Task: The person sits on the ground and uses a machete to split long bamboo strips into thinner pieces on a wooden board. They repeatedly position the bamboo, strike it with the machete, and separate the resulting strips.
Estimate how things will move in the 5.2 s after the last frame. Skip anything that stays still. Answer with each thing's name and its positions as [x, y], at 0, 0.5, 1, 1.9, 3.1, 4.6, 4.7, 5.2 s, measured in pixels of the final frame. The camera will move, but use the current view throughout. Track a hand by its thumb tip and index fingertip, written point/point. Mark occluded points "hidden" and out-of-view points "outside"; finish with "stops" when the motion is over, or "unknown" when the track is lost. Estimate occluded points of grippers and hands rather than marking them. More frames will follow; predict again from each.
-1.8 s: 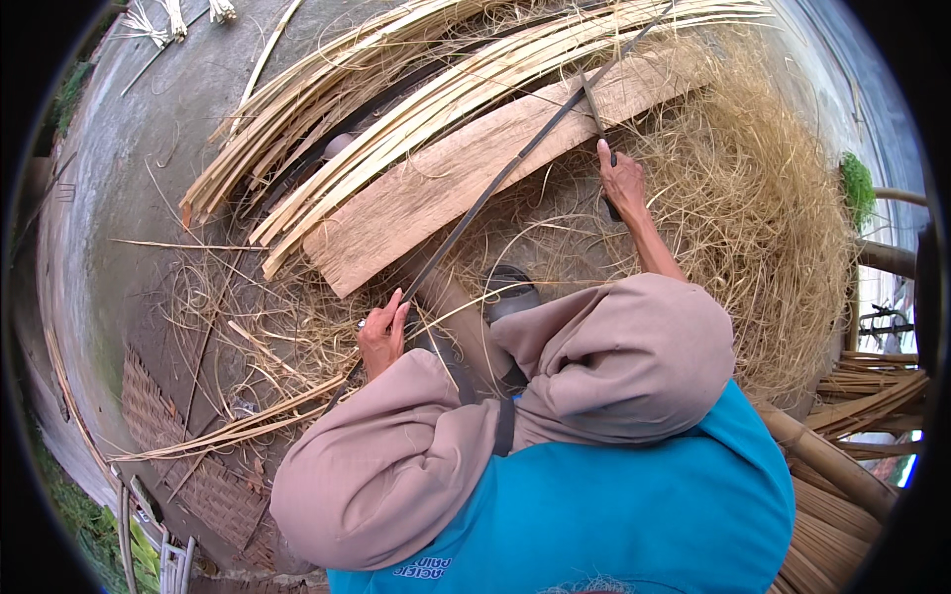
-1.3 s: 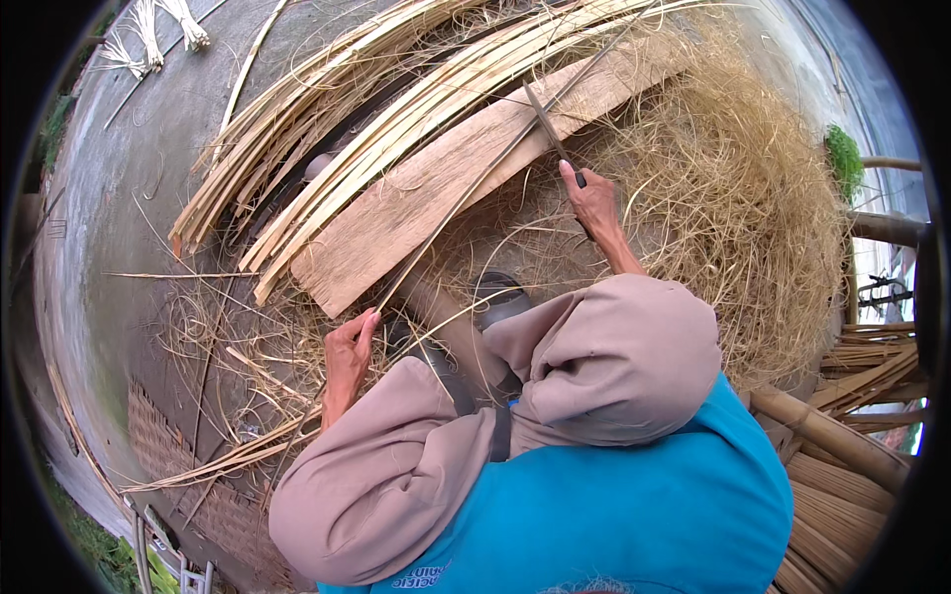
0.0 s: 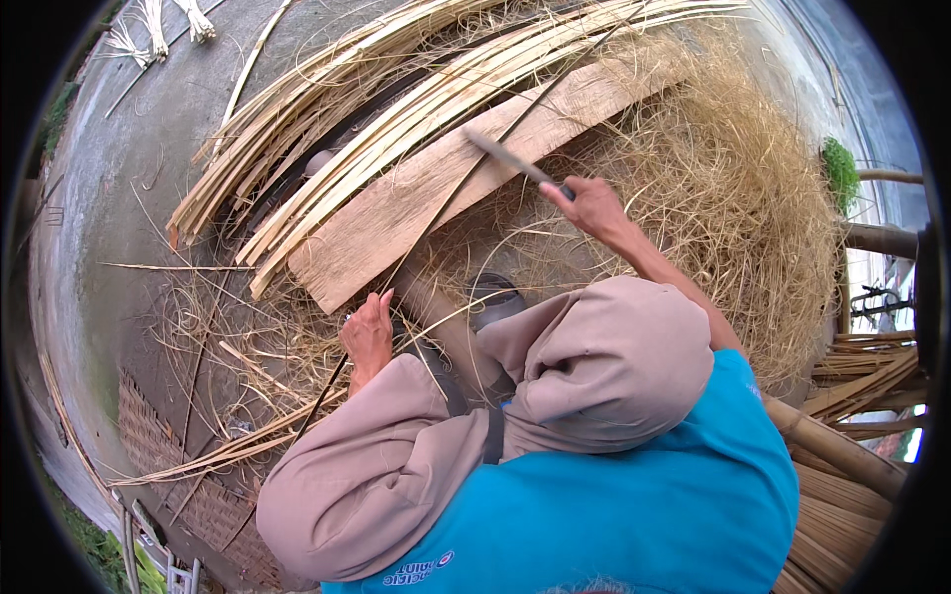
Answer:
black-handled machete: [529, 171] [570, 133] [515, 178] [567, 131] [577, 112] [538, 166] [570, 151] [576, 131]
long thin bamboo strip: [440, 214] [445, 207] [425, 241] [445, 212] [437, 222] [457, 215] [454, 219] [439, 222]
left hand: [387, 293]/[376, 314] [373, 324]/[362, 343] [315, 420]/[312, 427] [356, 370]/[352, 377] [386, 388]/[385, 379] [373, 328]/[371, 320] [365, 338]/[363, 328] [317, 400]/[323, 399]
right hand: [542, 196]/[574, 216] [566, 149]/[586, 179] [528, 198]/[556, 216] [571, 155]/[591, 177] [583, 124]/[606, 152] [553, 189]/[573, 212] [567, 170]/[584, 197] [580, 147]/[600, 176]

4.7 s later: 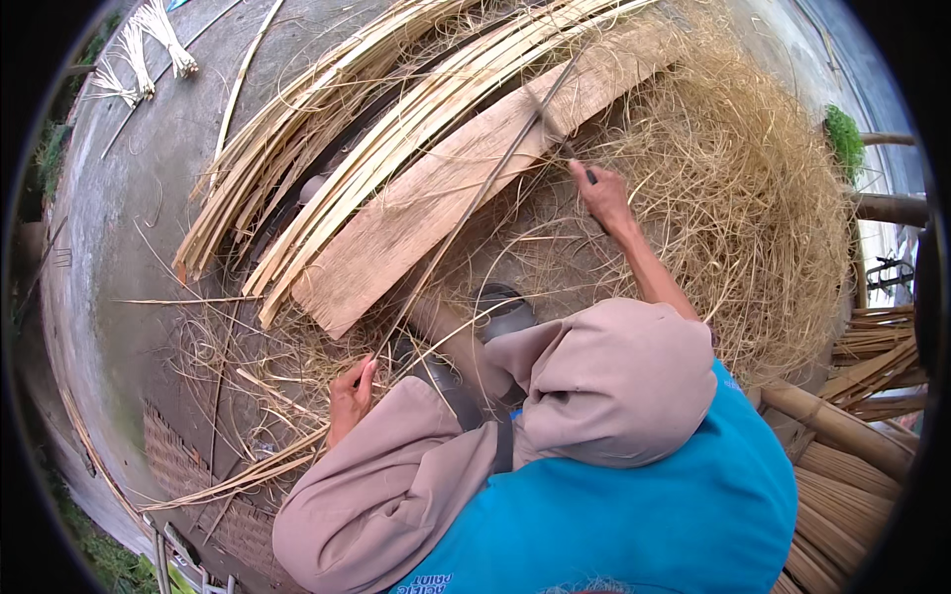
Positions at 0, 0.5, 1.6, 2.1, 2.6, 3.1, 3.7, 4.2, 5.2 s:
black-handled machete: [566, 148] [571, 126] [628, 126] [636, 100] [474, 249] [518, 169] [476, 230] [531, 153] [596, 114]
long thin bamboo strip: [455, 230] [442, 232] [432, 231] [434, 210] [440, 214] [439, 220] [429, 248] [457, 204] [461, 231]
left hand: [375, 356]/[373, 346] [335, 418]/[342, 416] [312, 412]/[317, 406] [378, 307]/[382, 342] [387, 318]/[388, 336] [374, 339]/[375, 362] [350, 409]/[354, 433] [406, 300]/[412, 325] [375, 381]/[376, 400]
right hand: [565, 169]/[586, 195] [577, 143]/[601, 170] [624, 118]/[621, 151] [658, 107]/[640, 137] [502, 262]/[526, 257] [525, 209]/[554, 212] [519, 208]/[550, 203] [529, 169]/[559, 194] [580, 132]/[598, 155]

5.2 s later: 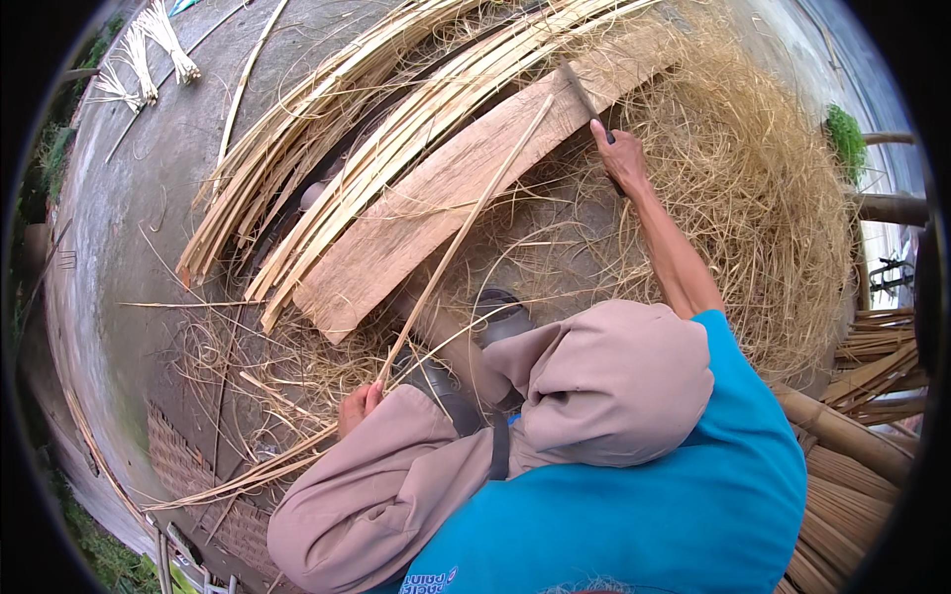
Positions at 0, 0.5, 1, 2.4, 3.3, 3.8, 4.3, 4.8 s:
black-handled machete: [593, 119] [555, 154] [523, 173] [602, 160] [569, 146] [533, 162] [590, 132] [465, 258]
long thin bamboo strip: [459, 238] [460, 230] [453, 228] [429, 260] [434, 253] [440, 238] [435, 235] [436, 254]
left hand: [375, 386]/[377, 405] [371, 366]/[369, 393] [369, 363]/[368, 390] [393, 331]/[401, 347] [396, 332]/[403, 346] [368, 384]/[375, 396] [363, 381]/[368, 375] [387, 334]/[395, 337]
right hand: [576, 137]/[595, 160] [550, 188]/[575, 205] [555, 173]/[579, 189] [601, 166]/[588, 193] [561, 163]/[581, 188] [551, 185]/[584, 200] [588, 136]/[599, 169] [490, 275]/[513, 271]

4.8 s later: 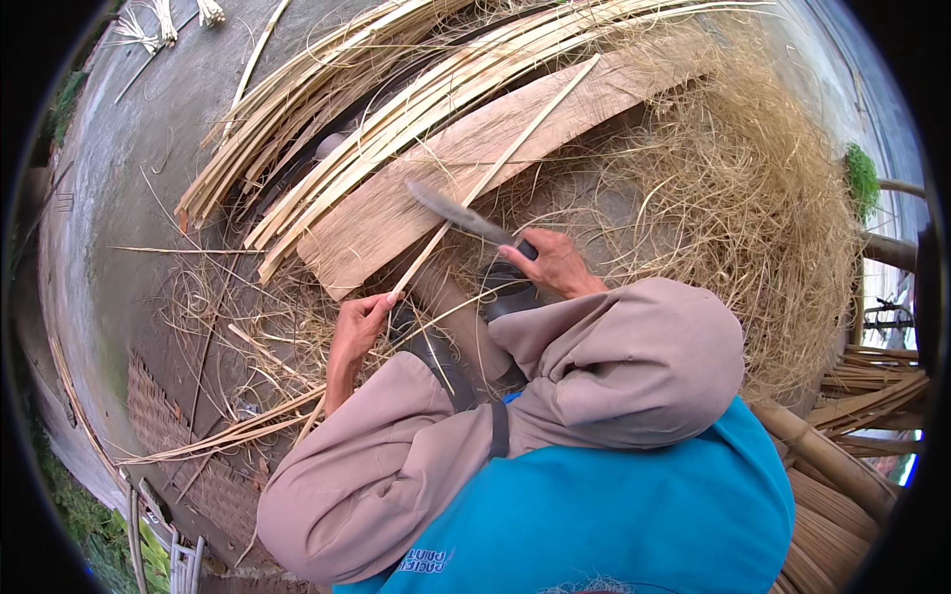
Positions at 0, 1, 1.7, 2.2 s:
black-handled machete: [481, 227] [596, 127] [597, 140] [626, 124]
long thin bamboo strip: [452, 220] [490, 197] [477, 212] [465, 207]
left hand: [391, 296]/[397, 300] [386, 312]/[396, 326] [391, 343]/[387, 348] [390, 344]/[379, 356]
right hand: [505, 248]/[527, 248] [611, 144]/[632, 168] [597, 172]/[619, 195] [638, 147]/[651, 177]

